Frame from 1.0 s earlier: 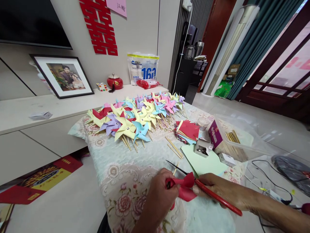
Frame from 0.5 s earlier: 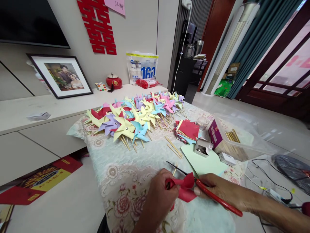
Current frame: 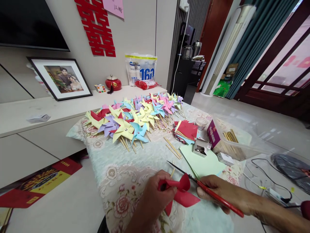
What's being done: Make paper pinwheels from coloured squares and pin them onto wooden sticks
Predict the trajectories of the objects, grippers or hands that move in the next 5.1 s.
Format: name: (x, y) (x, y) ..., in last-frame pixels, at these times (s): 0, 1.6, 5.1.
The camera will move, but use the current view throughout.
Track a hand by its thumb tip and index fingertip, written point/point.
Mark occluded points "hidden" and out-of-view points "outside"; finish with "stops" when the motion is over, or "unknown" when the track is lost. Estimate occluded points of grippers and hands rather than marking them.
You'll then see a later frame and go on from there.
red paper pinwheel: (179, 192) (148, 164) (149, 161)
red-handled scissors: (199, 183) (182, 205) (182, 205)
wooden stick: (172, 173) (147, 150) (147, 148)
left hand: (173, 188)/(173, 188) (148, 159)/(147, 156) (150, 158)/(148, 154)
right hand: (195, 198)/(206, 197) (177, 161)/(176, 161) (200, 116)/(201, 117)

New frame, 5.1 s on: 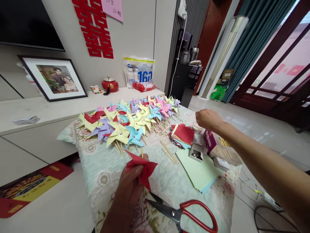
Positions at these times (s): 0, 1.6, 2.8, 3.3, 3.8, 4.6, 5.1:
red paper pinwheel: (144, 168) (143, 169) hidden (145, 168) (150, 167) (152, 158) (153, 161)
right hand: (197, 121)/(198, 122) (171, 152)/(169, 148) (178, 162)/(179, 167) (172, 169)/(170, 165) unknown

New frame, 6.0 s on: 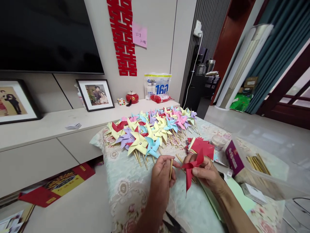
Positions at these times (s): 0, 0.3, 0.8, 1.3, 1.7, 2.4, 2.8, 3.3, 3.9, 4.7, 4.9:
red paper pinwheel: (190, 168) (188, 169) (182, 174) stops
wooden stick: (171, 170) (174, 159) (180, 164) (182, 165) (183, 166) (182, 167) stops
left hand: (173, 157)/(171, 158) (176, 157)/(176, 157) (181, 165)/(180, 165) (183, 167)/(181, 167) (184, 170)/(182, 168) (181, 169)/(181, 170) (180, 169)/(180, 170) (180, 169)/(180, 171) (179, 170)/(181, 170) (178, 170)/(180, 171) (179, 170)/(180, 172)
right hand: (194, 172)/(193, 172) (187, 173)/(189, 175) (184, 169)/(183, 171) (185, 168)/(185, 170) (186, 168)/(184, 171) (186, 170)/(183, 172) (186, 170)/(182, 172) (186, 170)/(182, 171) (185, 170)/(183, 171) stops

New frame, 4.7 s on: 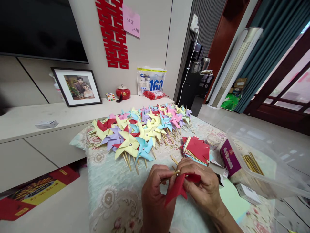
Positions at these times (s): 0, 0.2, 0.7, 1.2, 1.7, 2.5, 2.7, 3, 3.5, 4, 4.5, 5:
red paper pinwheel: (180, 184) (180, 184) (180, 183) (182, 187) (182, 185) (175, 170) (170, 167) (167, 166) (169, 168) (172, 172) (165, 159) (154, 156)
wooden stick: (176, 173) (176, 173) (177, 174) (178, 175) (179, 174) (168, 188) (166, 191) (164, 190) (165, 189) (167, 187) (168, 186) (166, 177)
left hand: (174, 177)/(176, 179) (174, 177)/(176, 180) (176, 178)/(177, 179) (173, 179)/(179, 179) (175, 181)/(180, 181) (182, 175)/(175, 175) (174, 171)/(168, 171) (170, 169)/(164, 175) (173, 171)/(168, 175) (178, 177)/(174, 175) (170, 174)/(165, 165) (165, 166)/(161, 165)
right hand: (181, 176)/(179, 180) (180, 176)/(178, 180) (181, 175)/(178, 179) (184, 178)/(178, 173) (184, 172)/(180, 175) (178, 168)/(176, 165) (182, 161)/(179, 152) (179, 164)/(174, 157) (177, 165)/(172, 158) (176, 170)/(167, 166) (186, 155)/(183, 148) (167, 179)/(170, 179)

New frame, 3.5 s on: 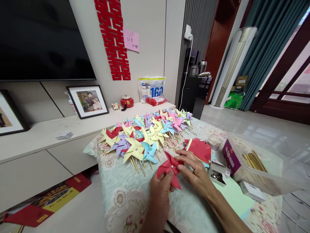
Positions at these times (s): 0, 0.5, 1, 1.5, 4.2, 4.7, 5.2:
red paper pinwheel: (171, 168) (175, 172) (168, 160) (158, 158) (191, 120) stops
wooden stick: (169, 187) (170, 185) (171, 184) (170, 176) (194, 128) stops
left hand: (175, 170)/(171, 174) (180, 176)/(177, 175) (173, 173)/(168, 165) (168, 166)/(164, 166) unknown
right hand: (179, 165)/(174, 158) (177, 169)/(170, 166) (186, 155)/(184, 149) (170, 178)/(173, 179) (194, 131)/(195, 130) (194, 131)/(196, 130) (197, 125)/(199, 123)

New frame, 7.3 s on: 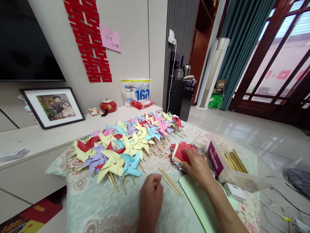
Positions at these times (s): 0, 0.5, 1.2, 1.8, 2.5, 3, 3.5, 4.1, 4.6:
red paper square: (184, 152) (184, 151) (187, 146) (187, 147) (153, 185) (146, 213) (153, 222) (155, 204) (156, 204)
left hand: (159, 184)/(161, 178) (159, 185)/(161, 178) (160, 185)/(162, 179) (159, 186)/(162, 179) (147, 190)/(148, 180) outside/(143, 214) (138, 231)/(145, 204) (146, 217)/(147, 191) (145, 204)/(141, 186)
right hand: (182, 161)/(183, 151) (188, 158)/(186, 161) (192, 150)/(192, 153) (191, 150)/(191, 153) (166, 186)/(167, 192) (162, 208)/(162, 217) (155, 208)/(153, 205) (166, 215)/(150, 185) (164, 205)/(154, 177)

